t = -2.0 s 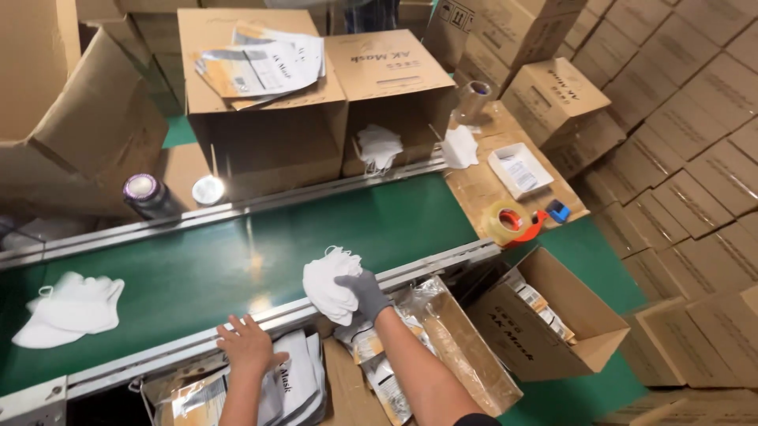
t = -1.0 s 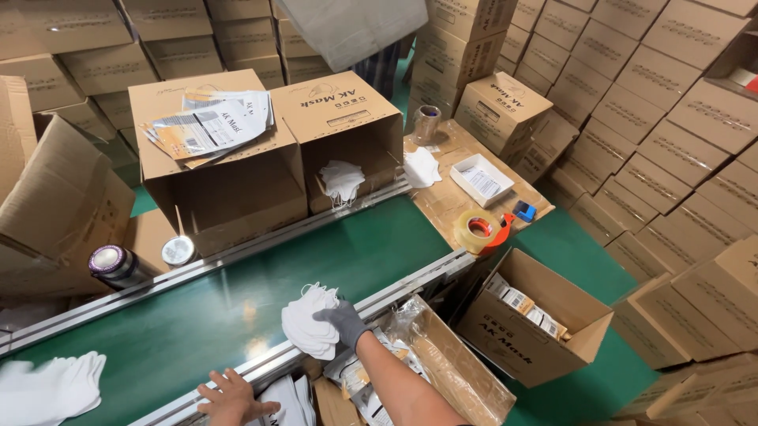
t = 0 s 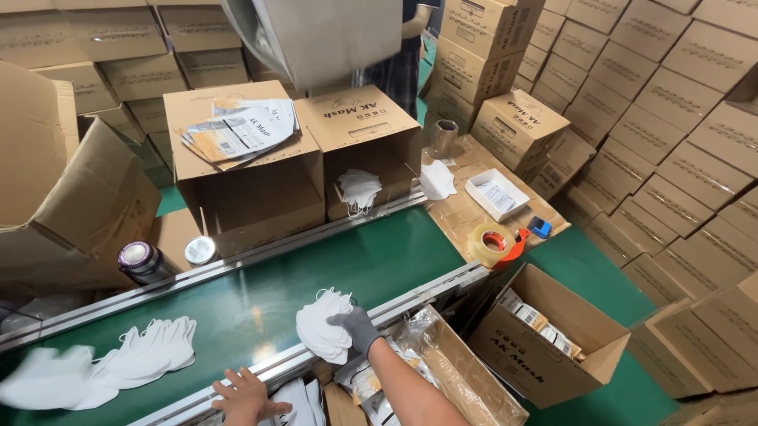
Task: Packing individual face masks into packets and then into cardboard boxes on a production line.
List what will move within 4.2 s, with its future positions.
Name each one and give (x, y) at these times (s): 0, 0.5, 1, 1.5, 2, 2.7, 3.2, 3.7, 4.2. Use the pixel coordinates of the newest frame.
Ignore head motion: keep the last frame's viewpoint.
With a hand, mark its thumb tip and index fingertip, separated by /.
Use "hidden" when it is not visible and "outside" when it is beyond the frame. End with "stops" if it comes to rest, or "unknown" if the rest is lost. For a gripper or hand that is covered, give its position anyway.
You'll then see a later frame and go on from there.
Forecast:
stack of white face masks: (324, 325) (326, 325) (326, 329) (323, 335) (225, 326) (186, 381) (221, 380) (257, 336) (274, 335)
left hand: (289, 408)/(240, 370) (291, 409)/(242, 372) (288, 410)/(237, 376) (228, 323)/(192, 314) (246, 341)/(243, 337) (190, 395)/(190, 386) (223, 396)/(221, 388) (275, 345)/(257, 344) (272, 344)/(263, 336)
right hand: (329, 319)/(328, 310) (331, 318)/(329, 309) (333, 331)/(327, 323) (324, 329)/(323, 322) (255, 323)/(248, 314) (239, 374)/(240, 354) (261, 342)/(268, 324) (280, 364)/(279, 345) (285, 332)/(288, 305)

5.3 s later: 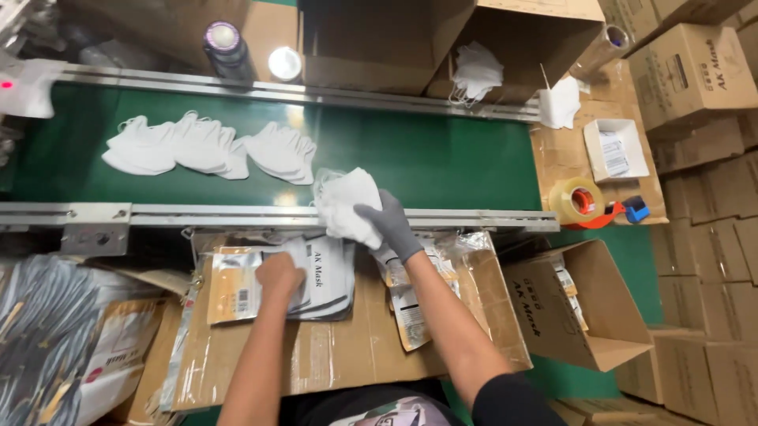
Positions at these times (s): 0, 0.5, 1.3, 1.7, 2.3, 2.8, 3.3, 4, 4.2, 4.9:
stack of white face masks: (349, 206) (309, 261) hidden hidden hidden hidden hidden hidden hidden hidden
AK Mask packet: (275, 282) (270, 287) (335, 223) (331, 277) (335, 287) (423, 284) stops
stack of white face masks: (280, 153) (280, 153) (280, 153) (280, 153) (280, 153) (280, 153) (280, 153) (373, 121) (392, 140) (348, 152)
left hand: (300, 270)/(290, 271) (307, 281)/(297, 272) (329, 249)/(346, 243) (328, 252)/(328, 238) (334, 243)/(327, 248) (320, 240)/(326, 242) (288, 192)/(287, 191) (383, 169)/(378, 163) (306, 149)/(289, 143) (322, 169)/(311, 167)
right hand: (358, 207)/(364, 198) (326, 259)/(316, 259) (340, 246)/(342, 239) (343, 261)/(341, 255) (341, 263)/(341, 262) (447, 280)/(445, 254) (397, 183)/(417, 192) (377, 142)/(378, 136) (393, 150)/(395, 143) (355, 161)/(362, 152)

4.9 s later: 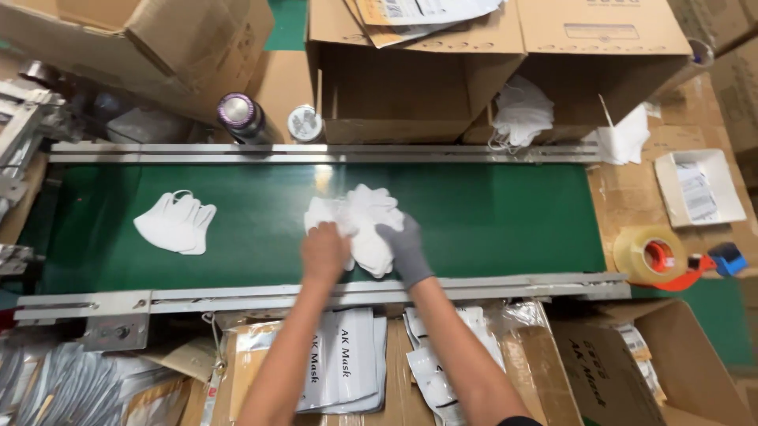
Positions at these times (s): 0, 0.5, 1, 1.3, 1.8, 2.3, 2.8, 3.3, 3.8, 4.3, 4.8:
stack of white face masks: (370, 227) (379, 210) (321, 252) (335, 272) (363, 277) (325, 354) hidden hidden hidden hidden hidden
AK Mask packet: (306, 361) (306, 361) (306, 361) (306, 361) (291, 361) (298, 358) (324, 364) (347, 310) (351, 408) (352, 419) (483, 359)
left hand: (343, 233)/(331, 232) (379, 237)/(375, 226) (331, 258)/(320, 241) (345, 275)/(305, 233) (323, 358)/(311, 361) (325, 352)/(322, 349) (356, 359)/(353, 360) (365, 343)/(390, 357) (316, 350)/(315, 340) (341, 369)/(335, 369) (391, 348)/(368, 327)
right hand: (379, 225)/(387, 211) (389, 223)/(390, 207) (361, 255)/(372, 213) (342, 294)/(350, 244) (363, 282)/(370, 259) (340, 348)/(333, 340) (354, 340)/(366, 323) (370, 343)/(367, 325) outside/(405, 383) (356, 418)/(360, 410) (512, 360)/(506, 333)

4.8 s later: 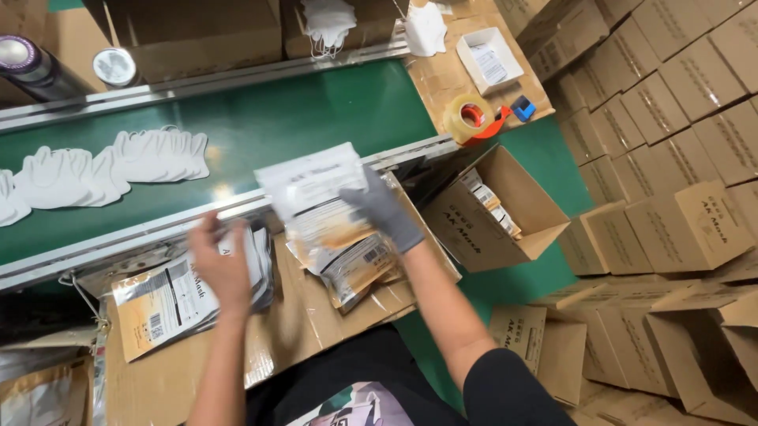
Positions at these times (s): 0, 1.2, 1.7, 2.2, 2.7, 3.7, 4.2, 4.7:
bunch of filled mask packets: (349, 254) (460, 186) (487, 212) (478, 203) (445, 232) (452, 241) (505, 215) (505, 215)
left hand: (242, 222)/(217, 212) (259, 248)/(261, 248) (483, 172)/(485, 168) (473, 206)/(487, 192) (439, 252)/(437, 249) (454, 237)/(453, 224) (464, 199)/(467, 184) (336, 289)/(333, 273)
right hand: (337, 190)/(334, 177) (459, 208)/(460, 187) (481, 200)/(487, 185) (495, 218)/(499, 201) (459, 254)/(457, 256) (468, 226)/(463, 222) unknown

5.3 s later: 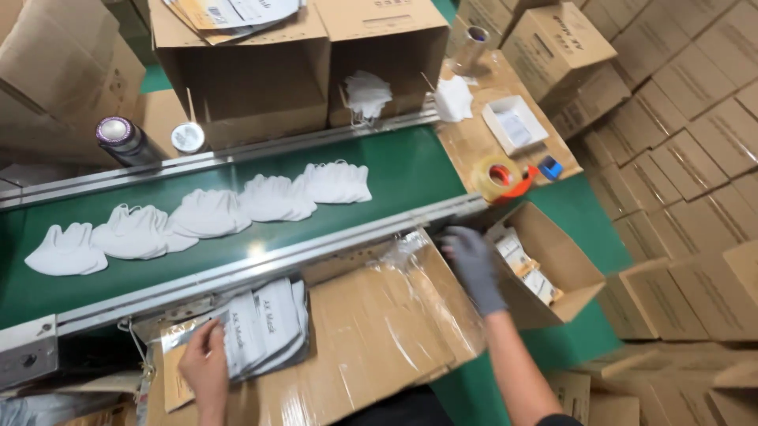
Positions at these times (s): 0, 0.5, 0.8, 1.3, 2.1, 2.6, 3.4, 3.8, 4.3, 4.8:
stack of white face masks: (333, 183) (314, 188) (262, 190) (322, 186) (216, 205) (219, 237) (252, 255) (237, 303) hidden hidden
AK Mask packet: (231, 341) (231, 341) (231, 341) (231, 341) (231, 341) (231, 341) (224, 353) (214, 365) (215, 342) (250, 293)
left hand: (221, 328)/(220, 318) (287, 231)/(271, 216) (299, 232)/(288, 227) (244, 218)/(231, 218) (244, 231)/(232, 228) (235, 252)/(223, 246) (251, 338)/(248, 343) (244, 346)/(237, 338) (246, 325)/(247, 325) (264, 320)/(288, 314)
right hand: (452, 242)/(453, 233) (317, 196)/(334, 186) (283, 203)/(297, 198) (336, 193)/(341, 183) (254, 224)/(253, 214) (262, 249)/(266, 218) (270, 250)/(271, 235) (260, 299)/(256, 293) (253, 326)/(262, 305) (269, 304)/(264, 280)

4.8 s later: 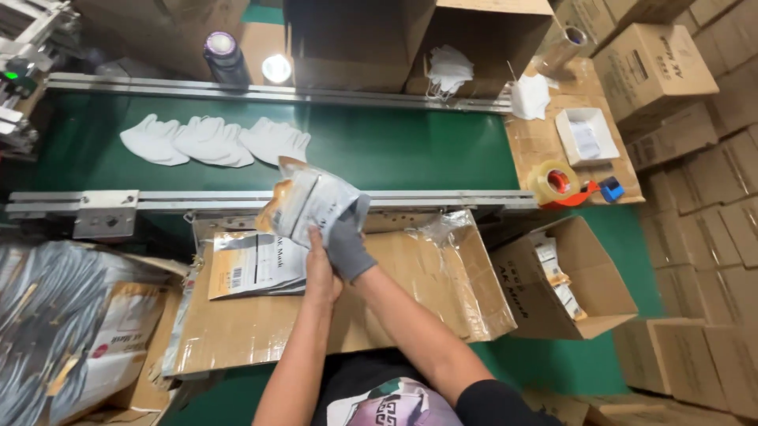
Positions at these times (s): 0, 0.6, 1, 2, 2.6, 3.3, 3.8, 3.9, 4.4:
AK Mask packet: (313, 204) (316, 249) (322, 257) (391, 250) stops
stack of white face masks: (276, 142) (276, 142) (276, 142) (332, 149) (334, 132) (345, 159) (359, 177) (359, 174) (352, 168)
small bunch of white face masks: hidden hidden hidden (156, 140) (156, 140) (156, 140) (156, 140) (156, 140) (201, 130)
left hand: (316, 232)/(336, 236) (305, 218)/(305, 217) (304, 213)/(301, 218) (279, 166)/(276, 165) (322, 144)/(312, 137) (303, 199)/(277, 177) (325, 222)/(289, 185) (326, 219)/(291, 182) (239, 135)/(212, 127)
right hand: (323, 221)/(325, 198) (328, 234)/(335, 224) (338, 259)/(337, 259) (336, 144)/(364, 147) (341, 130)/(341, 125) (353, 161)/(350, 151) (362, 175)/(361, 167) (364, 173)/(362, 163) (362, 169)/(362, 161)

